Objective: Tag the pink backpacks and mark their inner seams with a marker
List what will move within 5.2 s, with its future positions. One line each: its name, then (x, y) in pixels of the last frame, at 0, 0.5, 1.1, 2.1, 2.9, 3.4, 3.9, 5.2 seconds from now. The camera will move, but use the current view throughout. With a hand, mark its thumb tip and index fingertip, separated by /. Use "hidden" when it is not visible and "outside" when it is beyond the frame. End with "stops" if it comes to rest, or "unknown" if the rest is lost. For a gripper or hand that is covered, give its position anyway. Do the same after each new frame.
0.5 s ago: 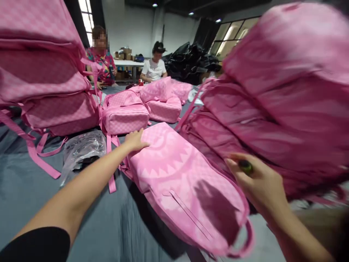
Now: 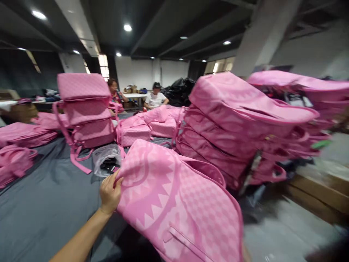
pink patterned backpack: (177, 204) (166, 199) (141, 226) (123, 240) (127, 240) (123, 244) (120, 238) (121, 224)
green marker with black end: hidden hidden outside (171, 250) (169, 258) outside (167, 243) (165, 213)
left hand: (121, 177)/(120, 169) (79, 164)/(100, 158) outside/(147, 243) (148, 191)/(141, 185) (142, 185)/(138, 179) (134, 182)/(129, 181) (150, 240)/(156, 242) (144, 202)/(141, 206)

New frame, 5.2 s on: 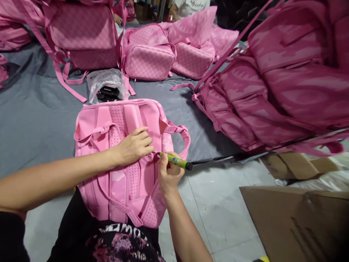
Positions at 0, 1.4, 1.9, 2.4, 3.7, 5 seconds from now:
pink patterned backpack: (123, 162) (129, 150) (89, 181) (126, 184) (131, 187) (133, 178)
green marker with black end: (174, 160) hidden hidden hidden (156, 171) (161, 164)
left hand: (151, 146)/(147, 149) (151, 140)/(152, 131) (137, 178)/(136, 165) (123, 149)/(128, 123) (136, 147)/(150, 124) (145, 146)/(161, 123)

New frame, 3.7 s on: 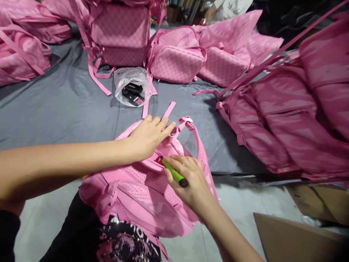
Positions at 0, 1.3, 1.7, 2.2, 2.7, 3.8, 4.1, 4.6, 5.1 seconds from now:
pink patterned backpack: (147, 182) (148, 175) (148, 176) (153, 183) (158, 183) (161, 184) (158, 184) (160, 183) (160, 182)
green marker with black end: (174, 172) (179, 166) (173, 162) (163, 161) (169, 163) (158, 158) (178, 170) (167, 161) (164, 160)
left hand: (156, 144)/(174, 124) (163, 146)/(185, 125) (162, 144)/(186, 125) (146, 142)/(178, 122) (139, 136)/(165, 116) (139, 134)/(162, 116) stops
right hand: (167, 169)/(163, 162) (170, 162)/(166, 156) (168, 160)/(165, 155) (156, 157)/(153, 149) (162, 159)/(159, 152) (151, 151)/(147, 145) (168, 162)/(164, 160) (154, 154)/(150, 149) (158, 156)/(154, 151)

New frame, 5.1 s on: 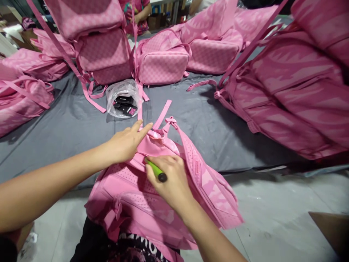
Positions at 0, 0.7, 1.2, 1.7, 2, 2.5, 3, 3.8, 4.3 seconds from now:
pink patterned backpack: (158, 195) (154, 193) (149, 190) (151, 197) (146, 180) (134, 154) (134, 152) (141, 157) (133, 156)
green marker with black end: (156, 170) (180, 183) (184, 194) (221, 167) (154, 112) (139, 113) (129, 113) (137, 99) hidden
left hand: (132, 146)/(150, 124) (163, 150)/(187, 135) (161, 149)/(178, 129) (169, 154)/(179, 131) (167, 171)/(173, 139) (163, 142)/(163, 136) (163, 143)/(162, 136) (162, 149)/(161, 135) (153, 148)/(159, 133)
right hand: (149, 167)/(145, 162) (174, 179)/(172, 166) (180, 189)/(179, 174) (200, 148)/(194, 138) (153, 111)/(148, 112) (132, 114)/(128, 112) (131, 112)/(126, 110) (133, 103)/(136, 104) unknown

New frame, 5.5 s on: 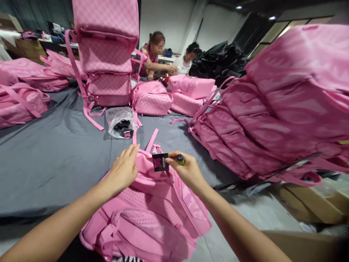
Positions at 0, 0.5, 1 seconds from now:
green marker with black end: (180, 159) (146, 175) hidden
left hand: (133, 163)/(138, 145) (125, 181)/(120, 159) (124, 181)/(120, 165)
right hand: (167, 158)/(166, 159) (146, 176)/(145, 180) unknown

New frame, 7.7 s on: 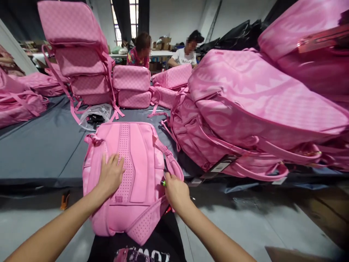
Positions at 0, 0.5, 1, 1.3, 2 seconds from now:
pink patterned backpack: (127, 175) (129, 173) (127, 171) (127, 170) (124, 165)
green marker with black end: (164, 183) (156, 185) (154, 184) (170, 174) (156, 159)
left hand: (125, 166)/(127, 158) (151, 155)/(146, 151) (147, 138)/(142, 135) (146, 160)/(143, 151) (145, 162)/(142, 157)
right hand: (166, 181)/(163, 179) (157, 183)/(154, 167) (155, 184)/(153, 167) (159, 169)/(162, 158) (148, 156)/(150, 159)

